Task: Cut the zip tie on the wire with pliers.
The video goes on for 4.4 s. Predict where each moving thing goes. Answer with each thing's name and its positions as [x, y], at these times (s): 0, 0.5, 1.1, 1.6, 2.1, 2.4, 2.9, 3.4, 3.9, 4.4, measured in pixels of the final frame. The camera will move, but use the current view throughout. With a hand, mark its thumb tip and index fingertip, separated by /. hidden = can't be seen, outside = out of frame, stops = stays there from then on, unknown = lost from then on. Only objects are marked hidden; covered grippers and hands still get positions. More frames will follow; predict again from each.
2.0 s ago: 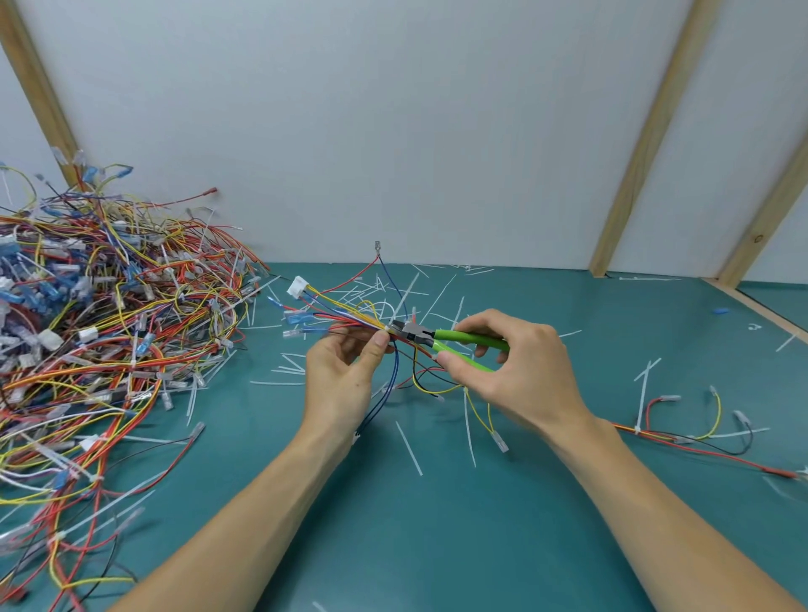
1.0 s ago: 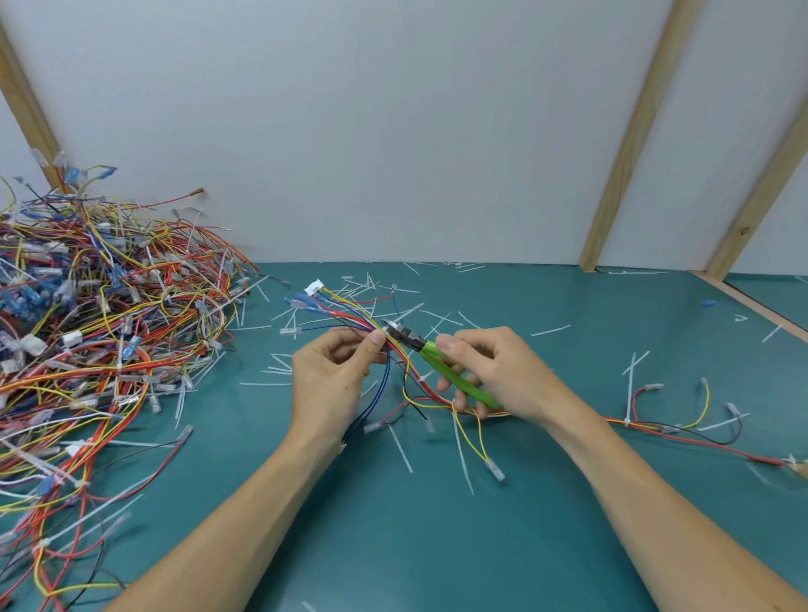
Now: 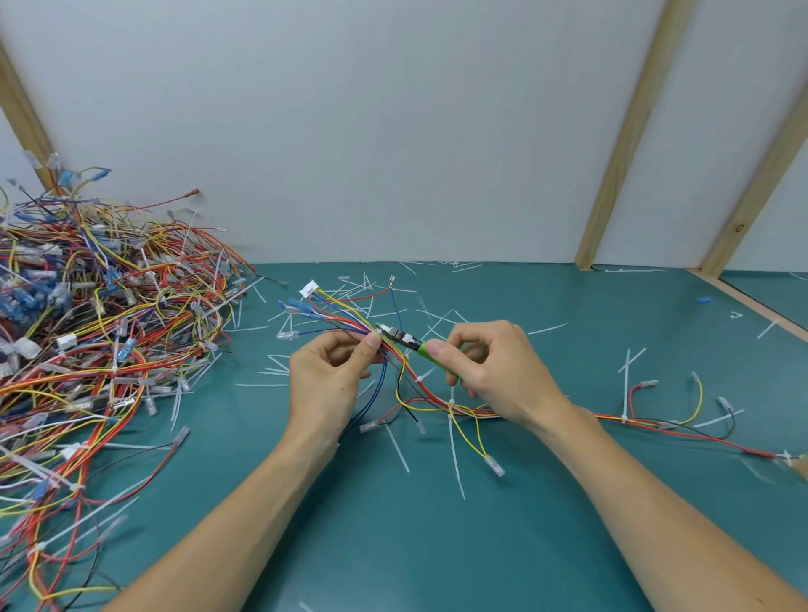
green-handled cutting pliers: [427, 351] [455, 319] [443, 339] [451, 335] [437, 341] [438, 345] [438, 343] [430, 350] [425, 353] [427, 356]
multicolored wire harness with zip ties: [449, 406] [442, 391] [429, 364] [430, 361] [425, 379] [423, 377] [400, 362] [407, 361] stops
left hand: [375, 334]/[374, 342] [353, 327]/[357, 334] [355, 320]/[369, 357] [405, 350]/[419, 358] [404, 349]/[411, 356] [391, 338]/[400, 352] [352, 324]/[360, 334] [359, 327]/[367, 336] stops
right hand: [427, 340]/[450, 373] [440, 333]/[448, 322] [424, 364]/[438, 351] [426, 354]/[439, 343] [415, 369]/[423, 358] [418, 371]/[425, 358] [419, 355]/[449, 345] [411, 363]/[443, 348] [410, 365]/[443, 355] [413, 362]/[445, 357]

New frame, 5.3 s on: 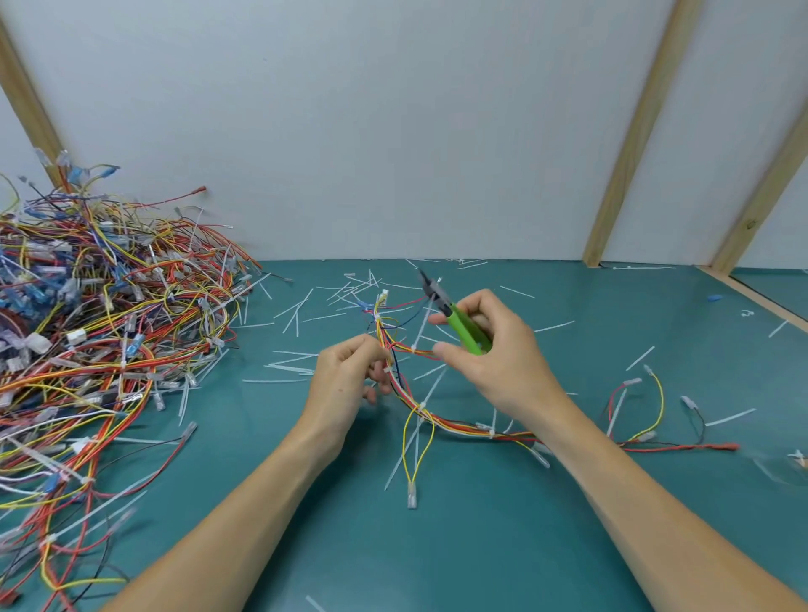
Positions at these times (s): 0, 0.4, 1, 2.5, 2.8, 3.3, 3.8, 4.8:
green-handled cutting pliers: [461, 323] [446, 344] [446, 338] [437, 350] [432, 347] [429, 348] stops
multicolored wire harness with zip ties: [422, 413] [422, 415] [419, 421] [405, 398] stops
left hand: [387, 356]/[386, 370] [398, 352]/[386, 379] [417, 353]/[425, 356] [379, 339]/[383, 347] stops
right hand: [435, 348]/[455, 328] [429, 371]/[445, 353] [423, 363]/[439, 347] [426, 359]/[440, 345] [419, 357]/[436, 343] [418, 354]/[433, 345] [418, 356]/[435, 357] [420, 353]/[441, 364]

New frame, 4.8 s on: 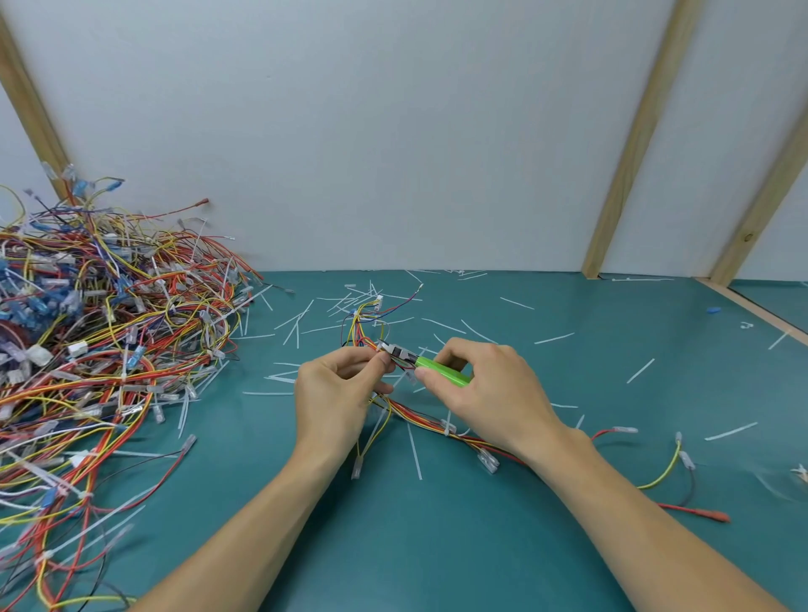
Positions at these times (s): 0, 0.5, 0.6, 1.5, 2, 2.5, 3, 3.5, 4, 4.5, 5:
green-handled cutting pliers: [431, 367] [458, 335] [458, 335] [476, 332] [478, 335] [475, 332] [481, 327] [488, 321] [478, 317] [446, 352] [444, 358]
multicolored wire harness with zip ties: [403, 410] [416, 418] [416, 420] [429, 417] [431, 414] [423, 396] [426, 389] [428, 382] [418, 373] [390, 351] [396, 354]
left hand: [386, 351]/[389, 360] [401, 354]/[403, 358] [402, 353]/[407, 362] [369, 334]/[378, 322] [363, 338]/[370, 323] [345, 329]/[345, 315] [356, 339]/[369, 387] [413, 374]/[417, 394] [415, 362]/[413, 378] [382, 341]/[385, 354] [385, 342]/[392, 358]
right hand: [421, 367]/[441, 377] [424, 362]/[441, 353] [426, 363]/[439, 351] [450, 358]/[459, 345] [457, 344]/[460, 345] [456, 361]/[461, 347] [460, 351]/[467, 338] [458, 341]/[470, 326] [448, 325]/[461, 324] [441, 362]/[454, 351] [438, 364]/[447, 359]

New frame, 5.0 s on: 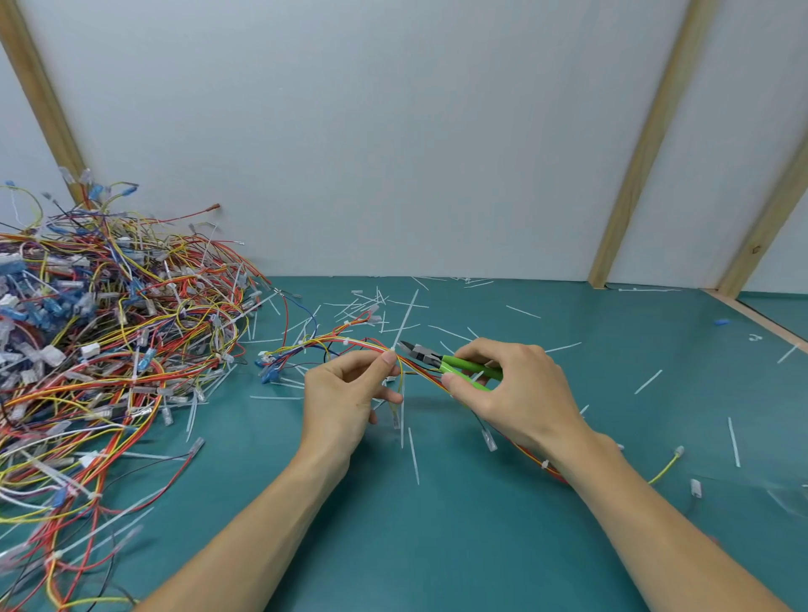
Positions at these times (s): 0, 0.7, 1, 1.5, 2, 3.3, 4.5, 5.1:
green-handled cutting pliers: [452, 366] [448, 371] [447, 375] [449, 376] [448, 376] [517, 321] [462, 365] [462, 351]
left hand: [393, 349]/[400, 365] [395, 353]/[401, 367] [397, 357]/[400, 372] [399, 358]/[401, 374] [399, 358]/[403, 372] [395, 350]/[399, 364] [364, 336]/[350, 344] [427, 371]/[431, 375]
right hand: [445, 372]/[455, 367] [444, 372]/[441, 374] [443, 373]/[436, 382] [445, 374]/[435, 385] [443, 373]/[435, 385] [503, 314]/[500, 339] [446, 397]/[452, 379] [428, 390]/[434, 371]

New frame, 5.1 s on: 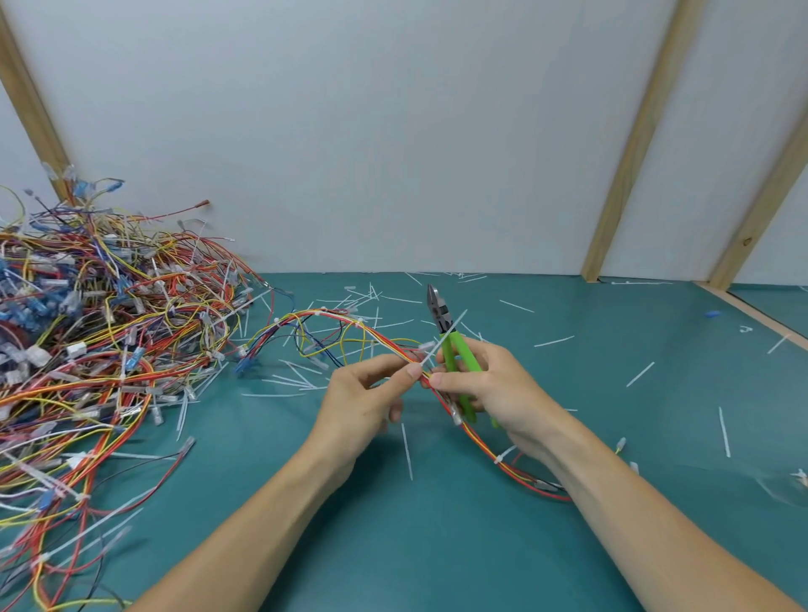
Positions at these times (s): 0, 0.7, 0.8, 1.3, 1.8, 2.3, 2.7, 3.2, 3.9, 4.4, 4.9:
green-handled cutting pliers: [454, 346] [439, 351] [438, 348] [444, 342] [472, 315] [440, 365] [449, 380] [449, 382] stops
multicolored wire harness with zip ties: [391, 347] [361, 344] [370, 345] [387, 347] [378, 344] stops
left hand: [419, 366]/[423, 370] [382, 349]/[374, 364] [392, 354]/[389, 363] [413, 368]/[407, 375] [396, 350]/[392, 353] [381, 344]/[383, 329] [379, 341]/[385, 327] [379, 342]/[383, 330] [383, 348]/[389, 338] stops
right hand: [421, 385]/[427, 366] [422, 353]/[433, 367] [426, 352]/[424, 365] [441, 338]/[423, 353] [458, 313]/[452, 327] [436, 370]/[447, 376] [441, 365]/[437, 387] [442, 366]/[434, 389] [437, 370]/[435, 397] [433, 373]/[439, 401] [433, 372]/[442, 400]

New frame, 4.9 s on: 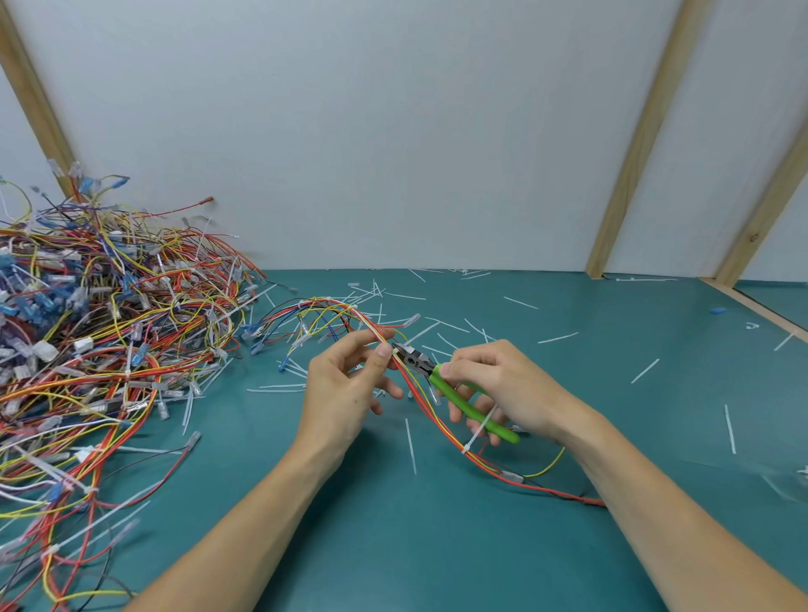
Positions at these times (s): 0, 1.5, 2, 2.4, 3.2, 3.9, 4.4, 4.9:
green-handled cutting pliers: [449, 382] [481, 340] [464, 348] [445, 372] [454, 346] [445, 386] [438, 386] [434, 390]
multicolored wire harness with zip ties: [380, 336] [367, 333] [330, 335] [353, 332] [371, 310] [356, 306] stops
left hand: [388, 345]/[394, 336] [376, 337]/[382, 326] [322, 327]/[327, 319] [344, 330]/[342, 323] [403, 354]/[404, 362] [375, 340]/[378, 345] [383, 343]/[384, 349] [383, 346]/[383, 351]
right hand: [436, 368]/[446, 396] [466, 325]/[469, 349] [434, 374]/[457, 364] [423, 407]/[438, 382] [429, 359]/[445, 358] [432, 367]/[434, 397] [426, 367]/[433, 397] [421, 371]/[437, 399]

